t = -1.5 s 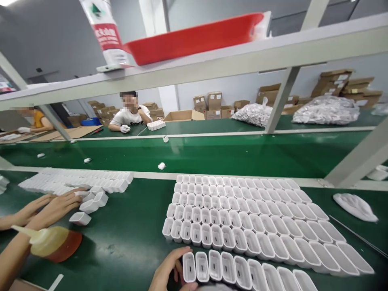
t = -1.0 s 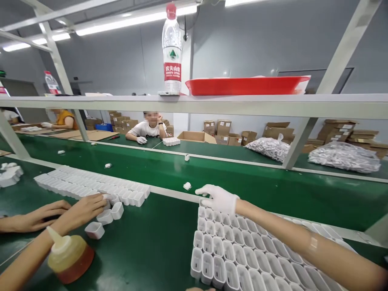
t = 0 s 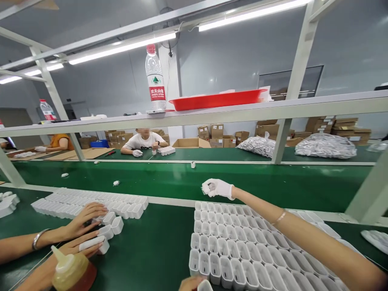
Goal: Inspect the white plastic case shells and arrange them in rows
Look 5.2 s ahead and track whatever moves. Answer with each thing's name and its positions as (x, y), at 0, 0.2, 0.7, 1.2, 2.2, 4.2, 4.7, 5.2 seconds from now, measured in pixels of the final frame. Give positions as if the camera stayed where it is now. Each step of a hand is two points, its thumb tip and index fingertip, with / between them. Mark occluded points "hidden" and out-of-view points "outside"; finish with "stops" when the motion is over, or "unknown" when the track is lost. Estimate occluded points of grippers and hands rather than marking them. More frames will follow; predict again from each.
white plastic case shell: (205, 286) (224, 289) (256, 290) outside outside hidden hidden hidden
white charger insert with circuit board: (207, 188) (231, 202) (296, 271) (299, 283) outside outside hidden hidden
left hand: (110, 218)/(119, 218) (184, 261)/(180, 241) outside/(245, 269) outside/(258, 271) outside/(256, 272) unknown
right hand: (201, 193)/(202, 193) (231, 217)/(232, 210) outside/(271, 269) outside outside outside/(250, 283) outside outside/(251, 290)

